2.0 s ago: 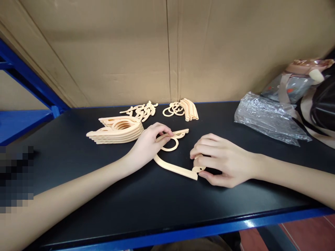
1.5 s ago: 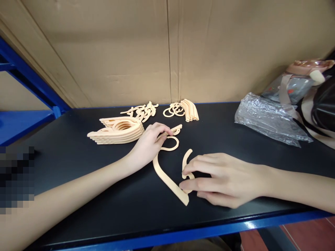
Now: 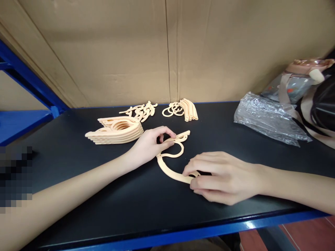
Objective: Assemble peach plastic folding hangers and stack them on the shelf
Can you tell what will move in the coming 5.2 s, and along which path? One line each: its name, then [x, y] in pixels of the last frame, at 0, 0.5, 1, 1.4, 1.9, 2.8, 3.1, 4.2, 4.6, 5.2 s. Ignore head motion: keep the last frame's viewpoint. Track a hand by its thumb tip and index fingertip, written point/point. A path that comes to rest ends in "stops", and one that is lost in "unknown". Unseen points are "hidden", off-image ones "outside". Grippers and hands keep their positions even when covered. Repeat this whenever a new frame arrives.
peach plastic folding hanger: [173, 156] [176, 155] [176, 154] [182, 152] [194, 154] [188, 153] [186, 152] [185, 153] [185, 154] [187, 148]
left hand: [176, 141]/[175, 139] [179, 147]/[181, 145] [173, 140]/[181, 142] [173, 143]/[179, 144] [180, 151]/[186, 151] [187, 170]/[186, 140] [189, 170]/[185, 141] [188, 171]/[189, 142] [187, 171]/[189, 141] [189, 170]/[186, 136]
right hand: [198, 189]/[197, 190] [194, 169]/[194, 169] [196, 161]/[197, 162] [201, 146]/[199, 146] [197, 144]/[191, 138] [193, 147]/[190, 129] [193, 151]/[189, 138] [194, 170]/[184, 155] [194, 170]/[183, 154] [194, 168]/[194, 145]

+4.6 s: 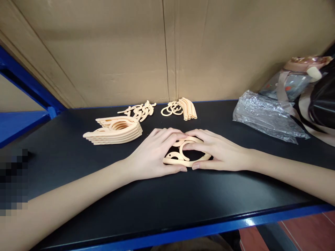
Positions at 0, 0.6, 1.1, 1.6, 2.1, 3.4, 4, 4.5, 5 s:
peach plastic folding hanger: [184, 153] [186, 147] [169, 123] [110, 113] [111, 122] stops
left hand: [186, 170]/[188, 140] [188, 169]/[185, 135] [167, 130]/[167, 106] [108, 120]/[105, 105] [104, 128]/[109, 112] [104, 133]/[106, 112] [105, 134]/[107, 111] [105, 133]/[108, 112] [108, 131]/[108, 106]
right hand: [193, 169]/[182, 154] [193, 167]/[193, 144] [204, 160]/[219, 122] [194, 160]/[186, 136] [194, 158]/[184, 138] [193, 157]/[182, 139] [194, 157]/[181, 140] [193, 157]/[180, 141] [192, 158]/[183, 148]

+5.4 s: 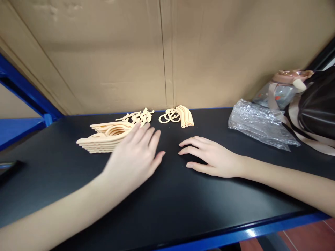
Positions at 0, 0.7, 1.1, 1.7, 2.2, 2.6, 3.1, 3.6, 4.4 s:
peach hanger end piece: hidden hidden hidden [153, 118] [157, 128] [165, 137] [163, 138] [175, 157] [178, 161]
peach hanger end piece: hidden hidden hidden hidden [165, 131] [167, 134] [165, 133] [178, 148] [186, 155]
peach hanger end piece: hidden hidden hidden [146, 121] [148, 132] [155, 125] [154, 124] [151, 118] [145, 123]
left hand: [163, 148]/[156, 131] [166, 133]/[157, 122] [166, 133]/[160, 121] [167, 134]/[162, 129] [164, 145]/[169, 138] [152, 138]/[150, 142] [152, 137]/[149, 140] [150, 131]/[149, 132] [171, 165]/[182, 150]
right hand: [188, 166]/[181, 156] [188, 166]/[181, 156] [188, 166]/[181, 157] [188, 166]/[181, 157] [188, 166]/[180, 156] [188, 165]/[180, 155] [165, 161]/[162, 138] [183, 185]/[172, 157] [189, 182]/[173, 165]

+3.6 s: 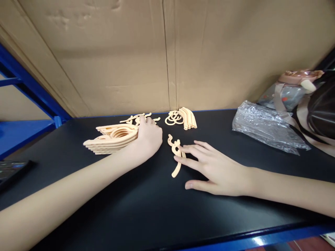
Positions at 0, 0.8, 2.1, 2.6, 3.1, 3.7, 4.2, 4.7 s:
peach hanger end piece: [181, 151] [189, 158] [182, 158] stops
peach hanger end piece: [155, 121] [148, 124] stops
peach hanger hook: hidden hidden [170, 122] [170, 122] [170, 122] [177, 114] [176, 109] [163, 132]
left hand: [154, 133]/[153, 134] [174, 167]/[185, 153] [175, 155]/[171, 152] [171, 153]/[174, 146] [170, 147]/[173, 140] [179, 122]/[178, 123] [177, 119]/[178, 121] [163, 150]/[162, 154]
right hand: [186, 188]/[175, 159] [192, 185]/[176, 167] [189, 175]/[181, 169] [190, 175]/[179, 162] [191, 178]/[180, 165] [193, 176]/[183, 169] [193, 175]/[182, 169] [192, 164]/[185, 160]

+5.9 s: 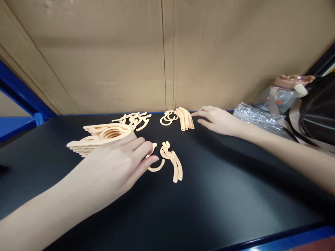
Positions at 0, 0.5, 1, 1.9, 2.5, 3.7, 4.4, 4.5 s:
peach hanger end piece: [173, 162] [173, 162] [173, 162] [182, 174] [190, 182] stops
peach hanger end piece: [177, 161] [177, 161] [177, 161] [187, 173] [195, 182] stops
peach hanger hook: [157, 160] [155, 161] [155, 161] [166, 165] [166, 170] [188, 135] [199, 128] [199, 129]
curved peach hanger arm: [189, 118] [193, 118] [194, 117] [206, 150] [179, 141] stops
curved peach hanger arm: [191, 117] [195, 116] [196, 116] [207, 148] [178, 138] [181, 144] stops
left hand: [153, 156]/[146, 161] [153, 154]/[145, 159] [155, 157]/[146, 158] [172, 184]/[178, 166] [165, 166]/[170, 153] [153, 145]/[155, 143] [163, 143]/[165, 136] [160, 143]/[164, 137]
right hand: [199, 119]/[192, 117] [195, 120]/[195, 121] [194, 118]/[195, 117] [216, 159]/[204, 143] [185, 144]/[178, 133] [192, 132]/[194, 138] [202, 135]/[202, 135] [201, 134]/[198, 128]

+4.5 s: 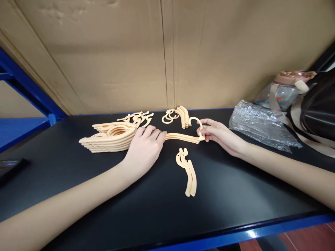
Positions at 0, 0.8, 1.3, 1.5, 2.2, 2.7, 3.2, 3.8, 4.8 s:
peach hanger hook: [198, 125] [199, 127] [195, 132] [193, 129] [189, 130] [194, 129] [192, 132] [193, 135] [191, 139]
curved peach hanger arm: [180, 137] [183, 140] [182, 157] [180, 164] [168, 176] [182, 186] [174, 157] [175, 156] [171, 154]
left hand: [162, 139]/[165, 134] [164, 133]/[166, 133] [172, 139]/[175, 141] [172, 140]/[177, 137] [178, 149]/[182, 143] [192, 199]/[174, 180] [177, 161]/[174, 162] [178, 160]/[179, 162] [180, 160]/[180, 162]
right hand: [200, 131]/[197, 125] [201, 131]/[194, 123] [194, 138]/[189, 133] [192, 144]/[187, 131] [192, 149]/[187, 146] [191, 148]/[186, 136] [192, 144]/[185, 133] [192, 145]/[188, 133] [190, 151]/[186, 143]

